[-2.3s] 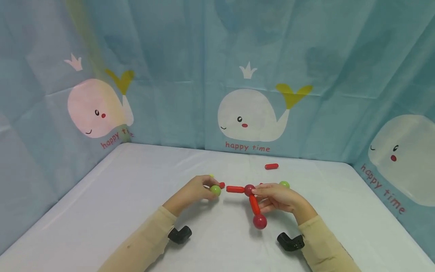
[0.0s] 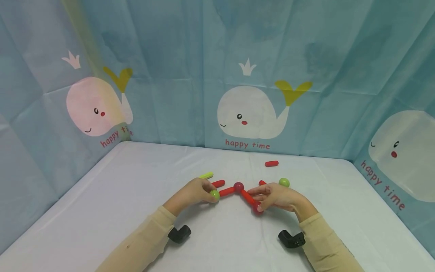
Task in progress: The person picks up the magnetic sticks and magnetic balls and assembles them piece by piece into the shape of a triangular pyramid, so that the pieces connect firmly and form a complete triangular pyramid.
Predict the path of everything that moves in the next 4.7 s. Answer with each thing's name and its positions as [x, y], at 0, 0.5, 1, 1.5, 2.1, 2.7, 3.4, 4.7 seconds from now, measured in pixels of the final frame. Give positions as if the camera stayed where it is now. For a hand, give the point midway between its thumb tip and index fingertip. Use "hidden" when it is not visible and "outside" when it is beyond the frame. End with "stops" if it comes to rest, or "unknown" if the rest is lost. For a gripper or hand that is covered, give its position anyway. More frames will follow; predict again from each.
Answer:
red magnetic stick: [217, 184] [217, 184] [217, 184] [217, 184] [217, 184] [217, 185] [209, 189] [237, 208]
left hand: [212, 199] [212, 199] [214, 202] [215, 202] [206, 186] [209, 188] [199, 191] [228, 212]

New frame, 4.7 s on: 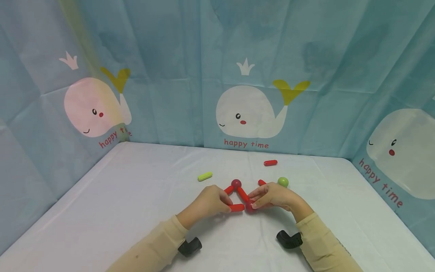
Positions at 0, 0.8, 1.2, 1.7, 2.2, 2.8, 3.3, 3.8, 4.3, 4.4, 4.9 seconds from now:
left hand: [227, 212] [219, 196] [213, 199] [215, 202] [214, 203] [215, 204] [216, 202] [215, 197] stops
right hand: [246, 202] [245, 203] [246, 206] [246, 207] [246, 206] [245, 206] [244, 205] [245, 201] [246, 198] [249, 192] [261, 180]

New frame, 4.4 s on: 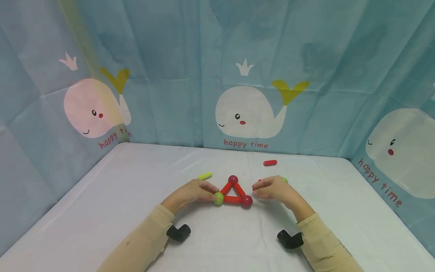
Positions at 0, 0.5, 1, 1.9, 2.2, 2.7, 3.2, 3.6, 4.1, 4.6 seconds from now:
red magnetic stick: [260, 181] [260, 181] [260, 181] [265, 188] [263, 187] [257, 187] [250, 187] [246, 187] [243, 188] [241, 189]
right hand: [249, 192] [260, 180] [262, 183] [261, 188] [259, 188] [254, 188] [247, 187] [243, 187] [240, 189] [238, 190]

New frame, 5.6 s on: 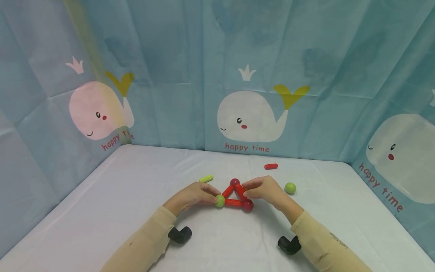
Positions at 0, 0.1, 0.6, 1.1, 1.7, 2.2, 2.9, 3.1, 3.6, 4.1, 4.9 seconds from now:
right hand: [240, 190] [243, 187] [261, 175] [273, 172] [280, 168] [278, 164] [275, 162] [275, 161] [273, 162] [270, 165] [265, 170]

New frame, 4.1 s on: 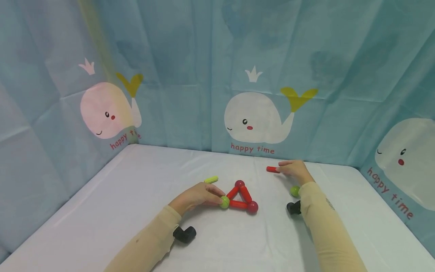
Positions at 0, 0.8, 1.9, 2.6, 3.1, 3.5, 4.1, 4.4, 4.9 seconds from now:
red magnetic stick: [273, 169] [271, 170] [268, 173] [260, 177] [252, 179] [248, 177] [243, 176] stops
right hand: [275, 167] [270, 172] [266, 176] [257, 179] [250, 181] [245, 179] [240, 179] stops

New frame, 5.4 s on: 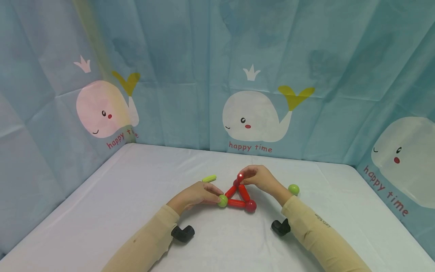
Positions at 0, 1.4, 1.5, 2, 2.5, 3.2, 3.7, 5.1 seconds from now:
left hand: [218, 200] [218, 200] [218, 200] [218, 200] [218, 200] [219, 201] [213, 185] [205, 187]
right hand: [236, 179] [240, 181] [243, 182] [249, 190] [247, 197] [248, 204] stops

